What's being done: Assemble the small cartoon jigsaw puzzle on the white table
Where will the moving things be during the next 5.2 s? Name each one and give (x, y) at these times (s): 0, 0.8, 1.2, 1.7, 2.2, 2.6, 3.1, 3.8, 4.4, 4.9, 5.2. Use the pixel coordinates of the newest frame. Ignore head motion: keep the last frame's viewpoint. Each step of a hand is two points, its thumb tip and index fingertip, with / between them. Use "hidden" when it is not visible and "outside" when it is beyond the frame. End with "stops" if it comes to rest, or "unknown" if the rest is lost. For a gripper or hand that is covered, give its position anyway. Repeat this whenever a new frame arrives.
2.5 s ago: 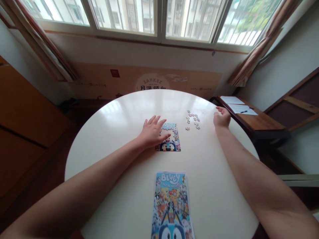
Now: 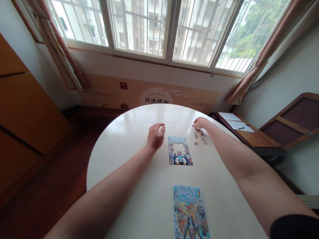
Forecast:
small jigsaw piece: (194, 125) (192, 124) (190, 123) (180, 146) (181, 144) (181, 144) (179, 148) stops
left hand: (163, 126)/(165, 125) (162, 125)/(166, 125) (167, 129)/(169, 128) (178, 144)/(179, 144) (179, 145)/(180, 146) (177, 145)/(178, 146) (175, 148)/(176, 149) (175, 148)/(176, 149) stops

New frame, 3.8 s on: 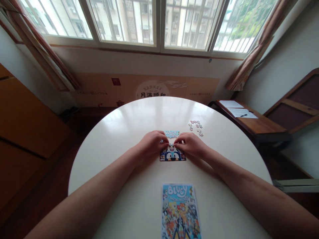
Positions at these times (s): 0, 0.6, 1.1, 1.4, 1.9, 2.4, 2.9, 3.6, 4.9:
left hand: (167, 144)/(169, 146) (168, 145)/(169, 146) (168, 147)/(170, 147) (168, 146)/(170, 147) (168, 146)/(170, 147) (167, 145)/(170, 147) (168, 145)/(170, 147) (166, 146)/(170, 146) (159, 136)/(168, 133)
right hand: (175, 145)/(174, 146) (175, 145)/(174, 146) (176, 147)/(172, 149) (176, 148)/(173, 150) (175, 147)/(172, 149) (175, 147)/(172, 148) (175, 147)/(173, 149) (176, 147)/(172, 149) (209, 112)/(210, 125)

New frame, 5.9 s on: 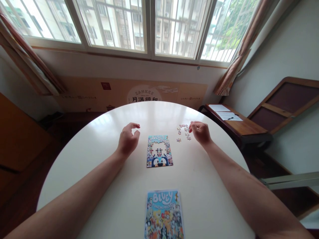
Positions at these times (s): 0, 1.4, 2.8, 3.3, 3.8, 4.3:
small jigsaw piece: (179, 140) (164, 144) (159, 146) stops
left hand: (137, 132)/(139, 128) (159, 145)/(160, 143) (156, 148)/(158, 148) stops
right hand: (191, 123)/(189, 133) (164, 143)/(163, 141) (164, 148)/(160, 149) stops

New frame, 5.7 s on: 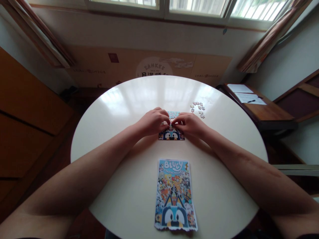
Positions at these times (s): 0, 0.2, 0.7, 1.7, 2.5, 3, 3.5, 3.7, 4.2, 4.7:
small jigsaw piece: hidden hidden hidden hidden (193, 103) (192, 103) (188, 98) (180, 108) (173, 117) (171, 117)
left hand: (168, 126)/(170, 127) (168, 125)/(171, 125) (170, 128)/(171, 124) (155, 104)/(155, 102) (157, 111)/(157, 108) (160, 116)/(160, 113) (160, 112)/(161, 108) (165, 113)/(167, 111) (173, 119)/(172, 120) (169, 117)/(169, 118)
right hand: (175, 125)/(171, 126) (174, 124)/(172, 125) (184, 110)/(182, 110) (201, 104)/(197, 100) (194, 102)/(193, 103) (193, 104)/(193, 104) (186, 98)/(187, 99) (178, 108)/(180, 107) (175, 115)/(172, 112) (178, 112)/(173, 109)

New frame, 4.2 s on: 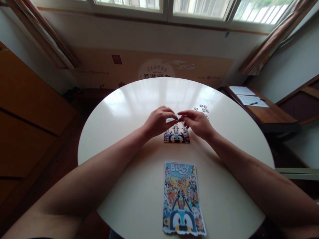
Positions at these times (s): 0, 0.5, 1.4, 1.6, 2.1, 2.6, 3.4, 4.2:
left hand: (178, 122)/(178, 122) (174, 119)/(174, 121) (170, 122)/(172, 123) (170, 122)/(172, 123) (170, 122)/(172, 123) (169, 122)/(172, 123) (172, 123)/(171, 124) (173, 123)/(173, 124)
right hand: (180, 118)/(177, 115) (184, 115)/(178, 112) (179, 125)/(176, 124) (179, 125)/(176, 124) stops

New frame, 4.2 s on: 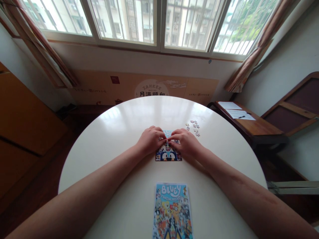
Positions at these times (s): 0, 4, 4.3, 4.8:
left hand: (166, 140)/(166, 141) (152, 129)/(159, 122) stops

